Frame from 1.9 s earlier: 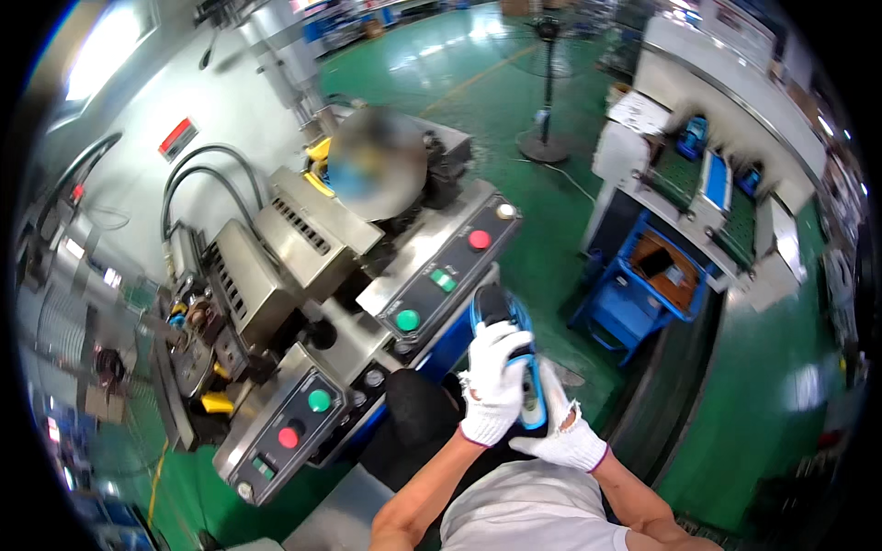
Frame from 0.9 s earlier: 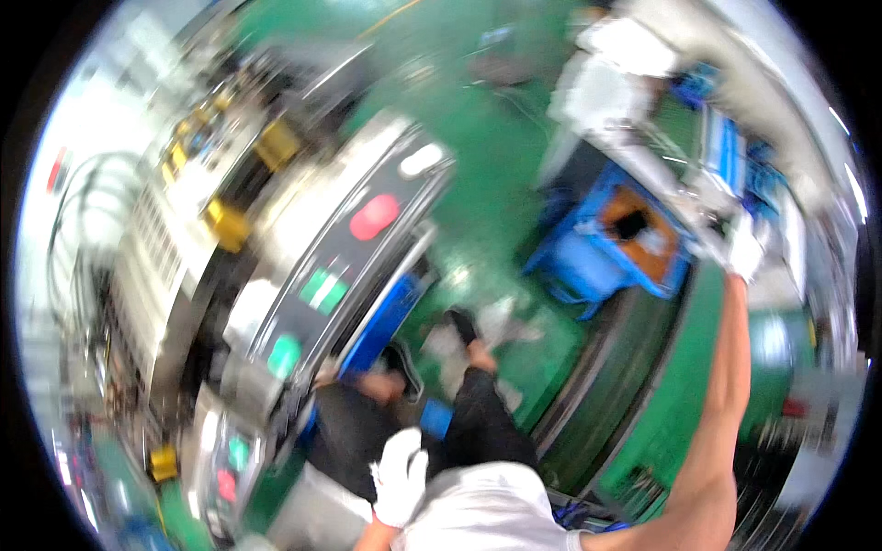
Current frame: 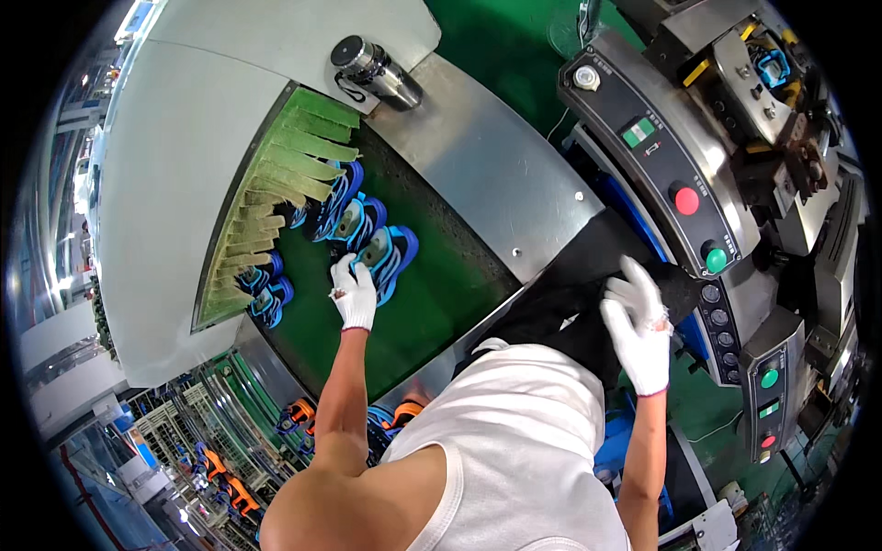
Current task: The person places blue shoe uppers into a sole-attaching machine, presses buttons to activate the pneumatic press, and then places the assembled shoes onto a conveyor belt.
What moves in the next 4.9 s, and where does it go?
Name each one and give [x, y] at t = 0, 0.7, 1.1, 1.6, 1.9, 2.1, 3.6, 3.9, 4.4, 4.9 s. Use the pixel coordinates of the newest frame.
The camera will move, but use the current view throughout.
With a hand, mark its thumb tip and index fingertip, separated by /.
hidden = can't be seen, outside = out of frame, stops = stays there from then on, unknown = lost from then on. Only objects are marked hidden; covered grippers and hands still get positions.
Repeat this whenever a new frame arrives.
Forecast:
black and blue sneaker: [384, 262] [786, 334] [730, 386] [784, 312] [797, 76] [768, 60] hidden hidden hidden hidden
black and blue sneaker: [772, 67] [772, 67] [738, 65] [698, 18] [475, 151] [470, 159] [648, 353] [648, 501] outside outside
left hand: [363, 264]/[354, 255] [777, 157]/[792, 117] [758, 69]/[743, 28] [661, 17]/outside [459, 172]/[445, 128] [456, 195]/[445, 152] [713, 287]/[682, 309] [690, 500]/[705, 503] [645, 424]/[666, 423] [623, 395]/[638, 390]
right hand: [606, 311]/[626, 271] [677, 348]/[684, 309] [646, 426]/[676, 396] [716, 349]/[728, 340] [803, 82]/[806, 84] [767, 56]/[778, 58] [620, 403]/[667, 368] [635, 503]/[651, 500] outside outside

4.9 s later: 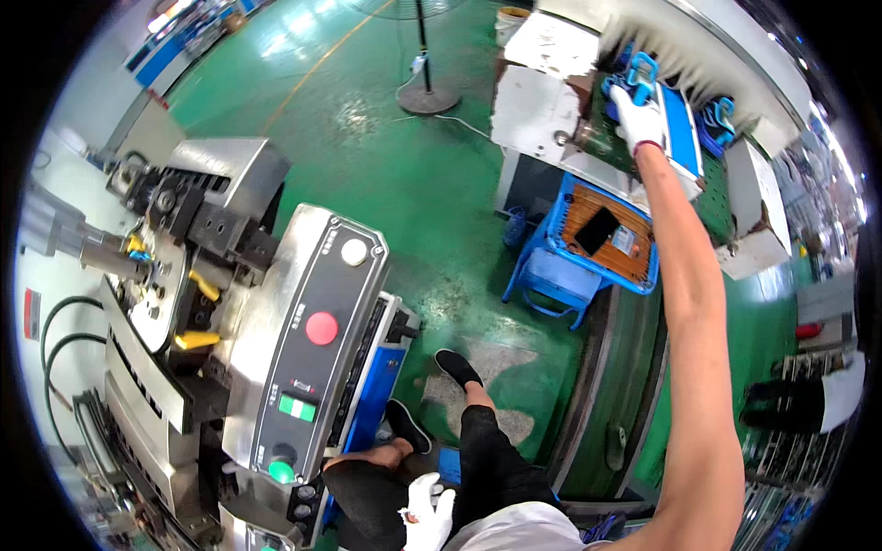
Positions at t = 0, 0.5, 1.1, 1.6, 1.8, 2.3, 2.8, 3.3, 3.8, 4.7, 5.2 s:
black and blue sneaker: [633, 85] [654, 175] outside outside stops
black and blue sneaker: [136, 245] [136, 245] [136, 245] [136, 245] [136, 245] [136, 245] [136, 245] [190, 286] [138, 403] [325, 548] outside
black and blue sneaker: hidden hidden outside outside outside outside [370, 542] [455, 412] [388, 361] [158, 307] [155, 309]
left hand: [447, 494]/[435, 477] [417, 506]/[401, 494] outside outside outside outside [245, 527]/[196, 511] [168, 270]/[162, 258] [130, 416]/[119, 397] outside/[363, 543] [373, 544]/[367, 534]
right hand: [608, 87]/[619, 100] [643, 212]/[654, 185] outside outside outside outside [404, 540]/[383, 505] [484, 440]/[484, 404] [423, 381]/[422, 343] [171, 318]/[172, 276] [324, 487]/[295, 439]

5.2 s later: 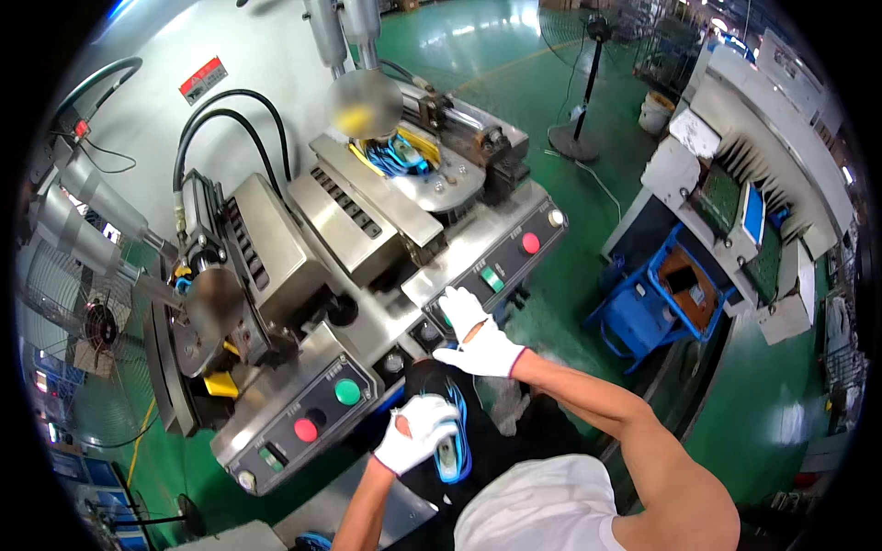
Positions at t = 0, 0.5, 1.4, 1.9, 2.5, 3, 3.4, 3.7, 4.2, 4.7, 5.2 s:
black and blue sneaker: [183, 284] [183, 284] [183, 284] [183, 284] [183, 284] [183, 284] [183, 284] [183, 284] [236, 312] [192, 424] [336, 520]
black and blue sneaker: [445, 430] [542, 412] [780, 263] [788, 237] hidden hidden hidden hidden hidden hidden hidden
black and blue sneaker: outside outside outside outside outside outside outside [400, 472] [473, 404] [394, 363] [219, 301]
left hand: [455, 431]/[455, 418] [505, 353]/[513, 361] [558, 414]/[565, 384] [569, 403]/[570, 377] [412, 544]/[406, 542] outside outside [308, 435]/[279, 417] [236, 295]/[211, 299] [218, 449]/[183, 442] [385, 524]/[356, 524]
right hand: [442, 357]/[448, 302] [545, 461]/[557, 394] [778, 260]/[779, 269] [773, 247]/[780, 256] [500, 379]/[492, 354] [422, 443]/[396, 425] [427, 550]/[389, 538] [431, 475]/[412, 447] [509, 430]/[491, 389] [433, 387]/[428, 346] [216, 288]/[219, 270]

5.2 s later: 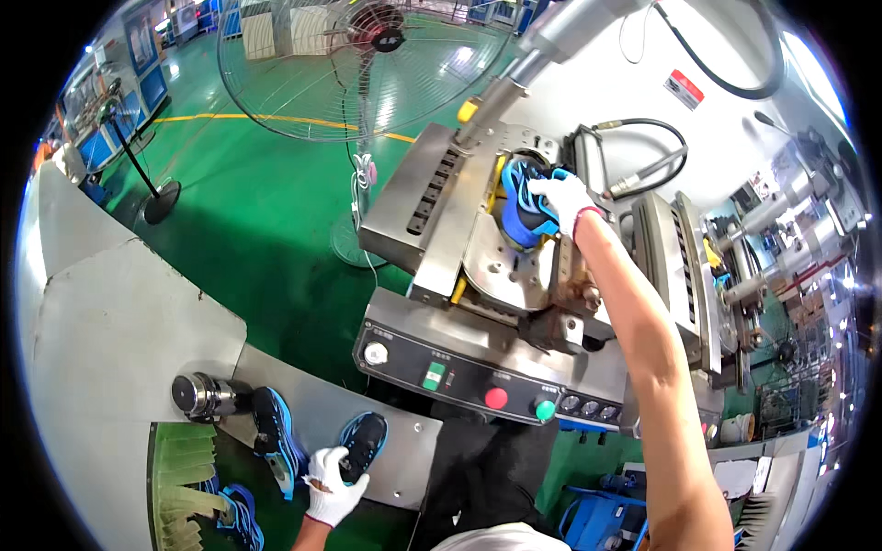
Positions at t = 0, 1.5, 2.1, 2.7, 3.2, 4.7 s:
black and blue sneaker: [357, 449] [623, 507] [740, 499] hidden hidden hidden
black and blue sneaker: [529, 201] [444, 142] stops
black and blue sneaker: hidden hidden hidden hidden outside [465, 528]
left hand: [362, 478]/[340, 454] [620, 506]/[627, 498] [587, 519]/[606, 505] [536, 492]/[540, 477] outside [426, 492]/[427, 493]
right hand: [524, 185]/[533, 178] [564, 533]/[614, 505] [739, 494]/[730, 510] [677, 496]/[687, 496] [549, 464]/[559, 433] [506, 543]/[524, 490]

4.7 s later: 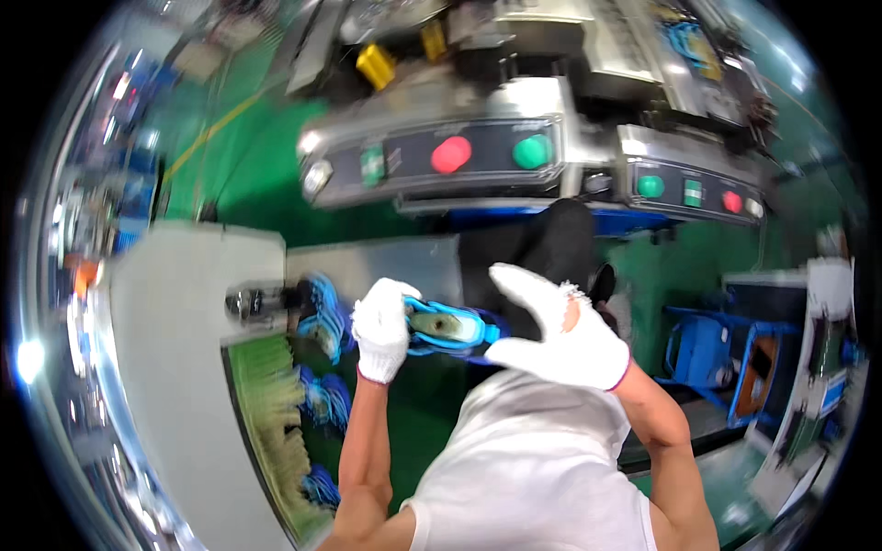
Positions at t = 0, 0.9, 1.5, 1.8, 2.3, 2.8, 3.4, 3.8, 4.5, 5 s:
black and blue sneaker: [685, 41] [663, 38] [732, 80] [567, 251] [544, 238] [546, 267] [821, 387] [846, 349] hidden hidden
black and blue sneaker: [444, 331] [702, 286] [763, 185] [687, 26] [680, 26] [683, 16] stops
left hand: [401, 297]/[415, 302] [662, 21]/[655, 7] [680, 66]/[696, 52] [554, 282]/[577, 268] [550, 281]/[571, 261] [567, 270]/[581, 255] [742, 430]/[784, 431] [652, 364]/[676, 349] [372, 378]/[371, 375] [378, 509]/[377, 520]
right hand: [498, 349]/[504, 271] [687, 332]/[687, 314] [747, 224]/[756, 218] [693, 31]/[708, 45] [680, 47]/[693, 38] [630, 209]/[666, 167] [758, 369]/[773, 378] [837, 340]/[830, 356] [699, 297]/[711, 289] [607, 233]/[603, 199]

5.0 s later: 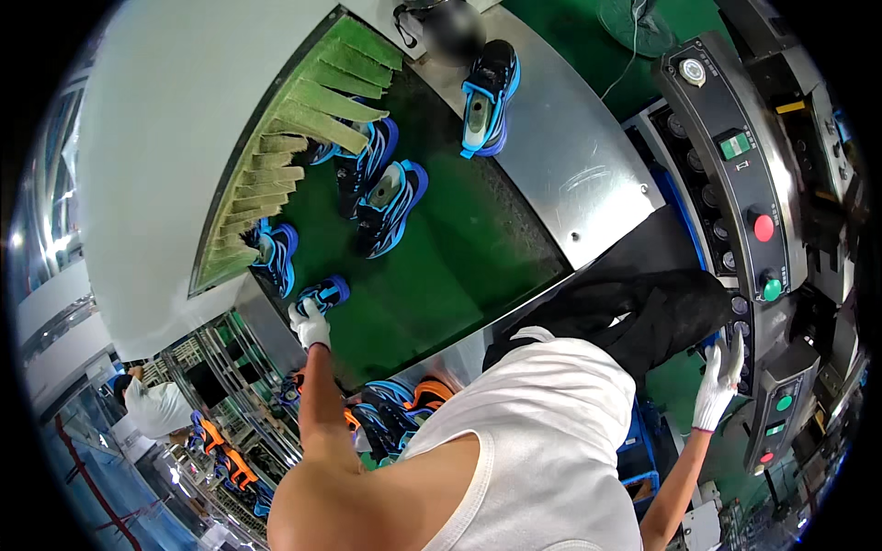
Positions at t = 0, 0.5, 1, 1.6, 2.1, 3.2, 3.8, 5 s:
black and blue sneaker: hidden hidden hidden [784, 80] [730, 100] [553, 140] [667, 304] hidden
black and blue sneaker: [321, 296] [415, 274] [725, 268] [695, 386] [796, 314] hidden hidden hidden
left hand: [301, 298]/[288, 305] [403, 282]/[393, 274] [760, 315]/[786, 311] unknown
right hand: [717, 351]/[738, 333] [691, 339]/[720, 308] [704, 312]/[731, 285] [686, 427]/[701, 391] [783, 348]/[791, 337] [821, 189]/[846, 183] [646, 389]/[708, 344] [664, 537]/[654, 539]

